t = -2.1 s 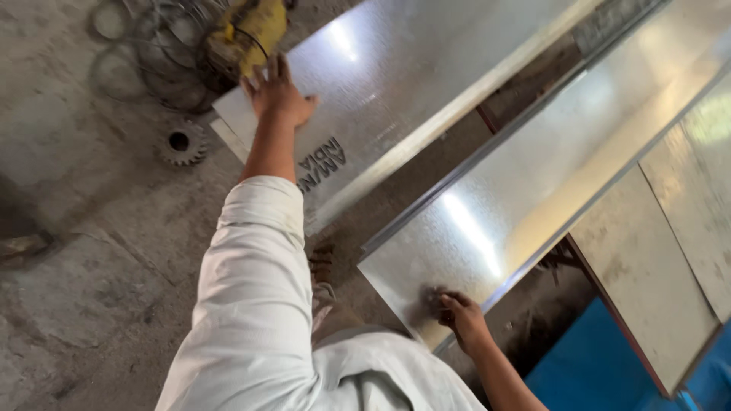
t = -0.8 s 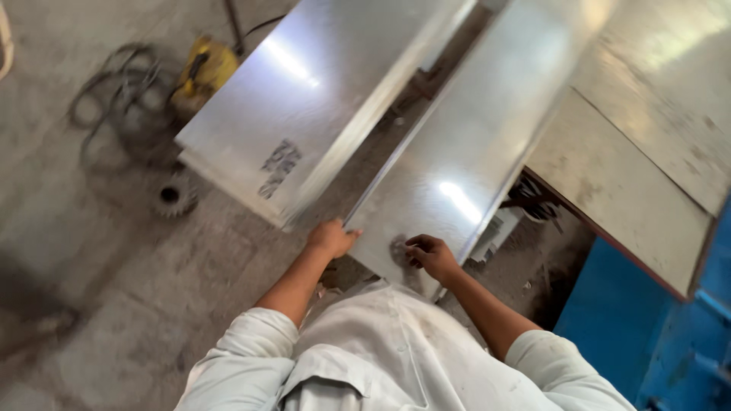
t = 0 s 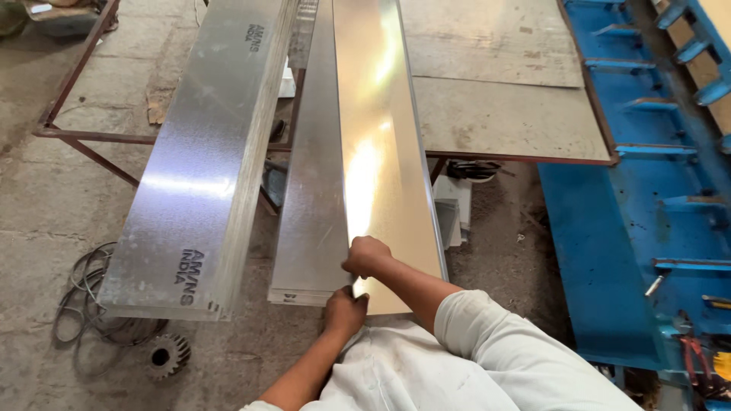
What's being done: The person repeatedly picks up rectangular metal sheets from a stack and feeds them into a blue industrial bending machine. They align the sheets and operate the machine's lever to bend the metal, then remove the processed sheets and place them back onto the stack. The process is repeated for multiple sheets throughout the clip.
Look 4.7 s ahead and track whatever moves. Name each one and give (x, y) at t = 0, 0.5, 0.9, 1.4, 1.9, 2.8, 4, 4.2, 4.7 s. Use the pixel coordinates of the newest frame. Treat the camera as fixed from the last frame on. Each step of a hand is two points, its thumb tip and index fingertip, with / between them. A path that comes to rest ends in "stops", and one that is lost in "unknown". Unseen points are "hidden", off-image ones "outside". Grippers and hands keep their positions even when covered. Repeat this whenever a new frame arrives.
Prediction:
long galvanized metal sheet with printed logo: (382, 148) (432, 148) (458, 182) (442, 154) (521, 137) (572, 150) (563, 145) (573, 148) (587, 149)
left hand: (366, 295)/(358, 295) (438, 319)/(436, 322) (439, 312)/(423, 314) (460, 302)/(460, 299) (562, 253)/(557, 247) (606, 250)/(601, 257) (604, 253)/(593, 250) (615, 260)/(604, 255) (634, 252)/(617, 261)
right hand: (347, 266)/(360, 271) (461, 250)/(468, 249) (521, 255)/(526, 250) (516, 238)/(520, 244) (643, 237)/(649, 231) (642, 276)/(648, 278) (651, 273)/(659, 272) (666, 271)/(673, 273) (675, 261)/(683, 266)

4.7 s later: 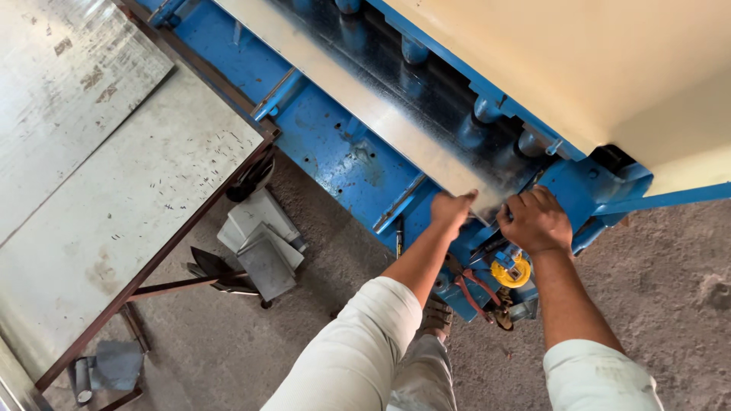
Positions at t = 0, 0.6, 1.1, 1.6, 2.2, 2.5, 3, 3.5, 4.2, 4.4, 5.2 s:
long galvanized metal sheet with printed logo: (371, 97) (364, 97) (390, 105) (388, 107) (380, 104) (380, 105) (383, 107) (378, 107) (382, 110) (385, 111) (389, 113)
left hand: (474, 191)/(465, 205) (449, 193)/(443, 206) (441, 194)/(435, 208) (441, 197)/(429, 213) (442, 201)/(436, 209) (444, 201)/(437, 209) stops

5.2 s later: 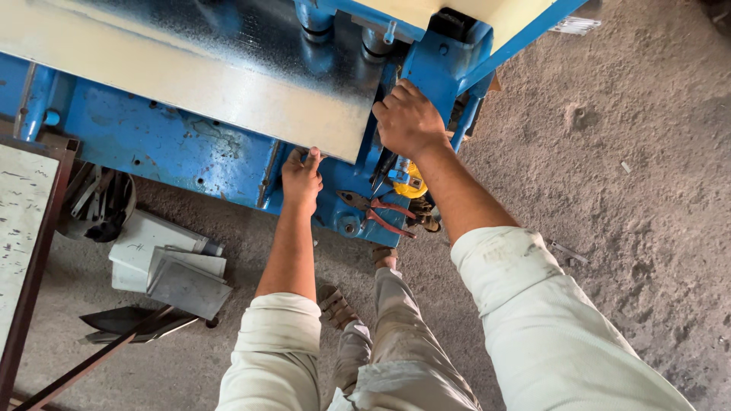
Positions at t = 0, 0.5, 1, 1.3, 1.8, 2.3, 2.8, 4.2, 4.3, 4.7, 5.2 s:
long galvanized metal sheet with printed logo: (194, 66) (183, 62) (160, 109) (116, 208) outside outside outside outside outside stops
left hand: (316, 145)/(317, 155) (314, 148)/(316, 158) (313, 181)/(309, 181) (292, 269)/(284, 256) outside outside outside outside outside outside outside
right hand: (381, 121)/(384, 115) (375, 127)/(381, 111) (358, 150)/(356, 105) (351, 136)/(354, 119) (219, 285)/(224, 293) outside outside (213, 374)/(218, 350) (212, 392)/(211, 373) outside (171, 407)/(172, 396)

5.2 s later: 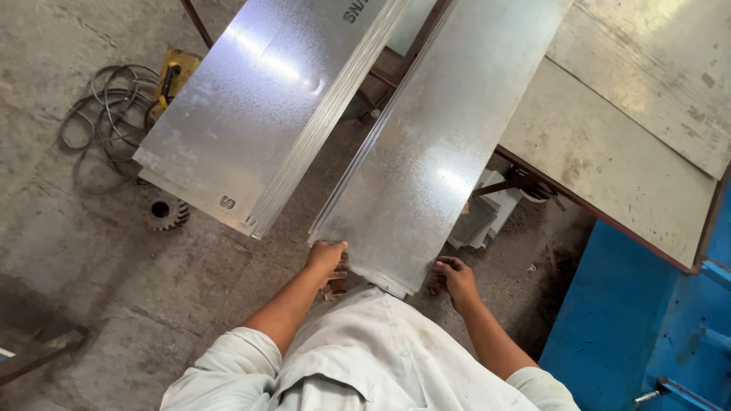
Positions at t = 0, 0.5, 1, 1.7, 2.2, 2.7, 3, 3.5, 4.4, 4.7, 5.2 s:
long galvanized metal sheet: (440, 137) (429, 160) (435, 200) (511, 153) (529, 176) (568, 204) (582, 213) (616, 246) (665, 253) (682, 273) (676, 287)
left hand: (345, 244)/(346, 251) (326, 249)/(329, 262) (327, 300)/(335, 313) (436, 326)/(434, 335) (487, 341)/(486, 340) (521, 353)/(516, 355) (540, 369)/(533, 369) (556, 389)/(555, 386) (571, 388)/(567, 387) (576, 386)/(571, 389) (578, 379)/(567, 378)
right hand: (440, 262)/(439, 260) (440, 280)/(436, 278) (444, 383)/(427, 360) (491, 298)/(484, 290) (544, 359)/(534, 350) (586, 363)/(569, 364) (598, 381)/(582, 381) (621, 407)/outside outside outside outside

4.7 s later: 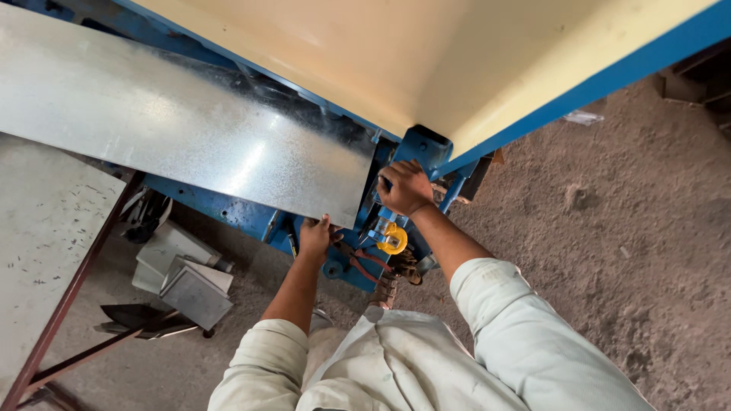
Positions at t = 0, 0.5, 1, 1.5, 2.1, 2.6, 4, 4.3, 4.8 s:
long galvanized metal sheet: (188, 120) (204, 126) (203, 110) (221, 107) (221, 118) (213, 113) (166, 94) (175, 86) (181, 93)
left hand: (326, 213)/(331, 214) (319, 211)/(321, 217) (315, 200)/(317, 203) (332, 187)/(333, 193) (317, 198)/(318, 206) (319, 198)/(318, 208) (324, 193)/(326, 201) stops

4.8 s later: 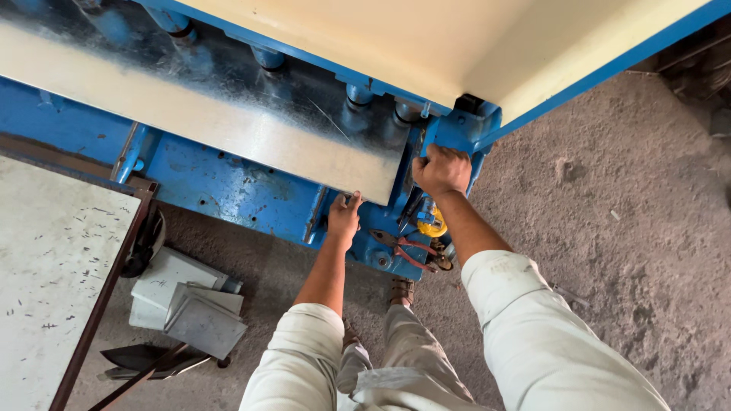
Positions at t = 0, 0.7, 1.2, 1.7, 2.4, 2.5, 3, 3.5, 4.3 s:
long galvanized metal sheet: (211, 103) (213, 106) (210, 106) (207, 97) (198, 269) (193, 321) outside outside outside
left hand: (358, 192)/(355, 198) (356, 192)/(354, 199) (356, 194)/(354, 198) (357, 192)/(356, 198) (332, 304)/(325, 297) (322, 333)/(316, 324) outside outside outside
right hand: (424, 158)/(431, 162) (424, 159)/(430, 164) (422, 159)/(430, 163) (418, 163)/(430, 166) (416, 153)/(424, 151) (406, 157)/(414, 154) (236, 367)/(243, 377) outside (99, 398)/(116, 381)

